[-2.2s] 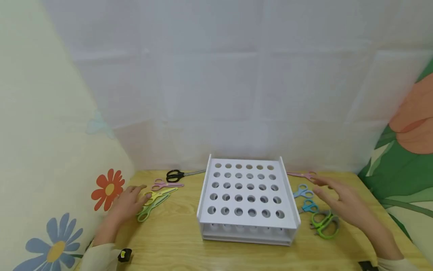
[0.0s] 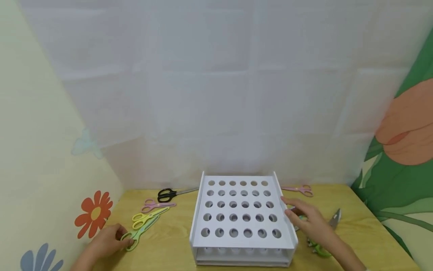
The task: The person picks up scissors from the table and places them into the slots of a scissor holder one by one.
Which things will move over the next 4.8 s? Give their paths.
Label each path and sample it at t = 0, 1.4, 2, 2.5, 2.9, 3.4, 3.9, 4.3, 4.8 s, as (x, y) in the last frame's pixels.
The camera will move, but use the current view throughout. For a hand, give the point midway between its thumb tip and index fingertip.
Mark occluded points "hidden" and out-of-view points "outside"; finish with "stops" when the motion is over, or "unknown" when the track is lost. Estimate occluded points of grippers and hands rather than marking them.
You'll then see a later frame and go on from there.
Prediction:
light green scissors: (139, 233) (134, 222) (138, 219) (144, 217) (141, 213) (142, 210) (159, 215) (177, 211) (197, 204)
left hand: (124, 237) (121, 224) (126, 216) (132, 213) (130, 207) (134, 202) (153, 208) (171, 205) (191, 198)

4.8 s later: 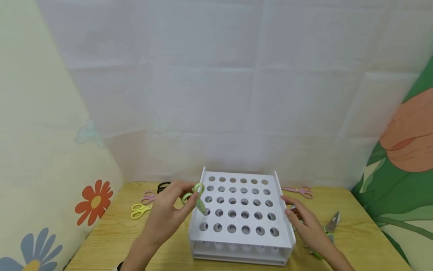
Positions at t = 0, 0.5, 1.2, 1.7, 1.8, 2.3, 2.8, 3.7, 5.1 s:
light green scissors: (197, 199) (201, 202) (206, 209) stops
left hand: (191, 193) (195, 198) (203, 205) (203, 207) (203, 206) (199, 202) (175, 195) (135, 205) (134, 207)

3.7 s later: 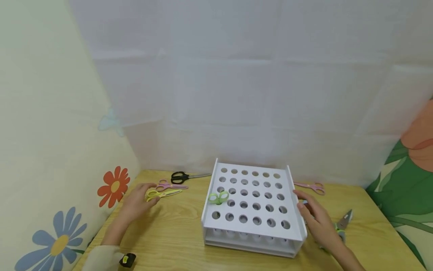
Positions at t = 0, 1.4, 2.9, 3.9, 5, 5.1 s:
yellow scissors: (162, 194) (166, 194) (174, 190) (173, 187) (182, 182) (183, 182)
left hand: (151, 192) (150, 194) (163, 184) (164, 181) (172, 180) (173, 180)

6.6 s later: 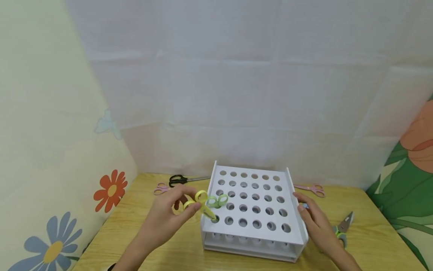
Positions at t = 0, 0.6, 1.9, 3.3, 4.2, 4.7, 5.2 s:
yellow scissors: (202, 206) (210, 212) (216, 218) stops
left hand: (193, 202) (203, 210) (211, 215) (196, 197) (181, 188) (176, 188) (166, 190)

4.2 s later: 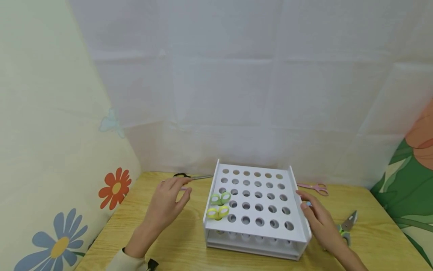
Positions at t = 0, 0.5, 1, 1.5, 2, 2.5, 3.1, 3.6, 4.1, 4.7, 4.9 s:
small pink scissors: (181, 189) (181, 189) (181, 189) (181, 189) (174, 186) (170, 196) (168, 200) (169, 198) (169, 195) stops
left hand: (184, 186) (179, 186) (169, 188) (167, 191) (165, 194) (160, 195) (159, 199) (159, 199) (158, 201) (162, 195) (161, 195)

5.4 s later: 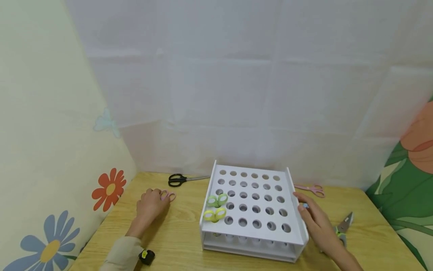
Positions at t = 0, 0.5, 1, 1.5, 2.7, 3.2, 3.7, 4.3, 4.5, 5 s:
small pink scissors: (167, 198) (168, 197) (167, 196) (165, 195) (163, 188) (168, 186) (173, 183) (183, 182) (183, 183) (195, 178)
left hand: (157, 196) (160, 193) (165, 193) (160, 194) (158, 182) (163, 180) (168, 178) (174, 180) (176, 181) (188, 176)

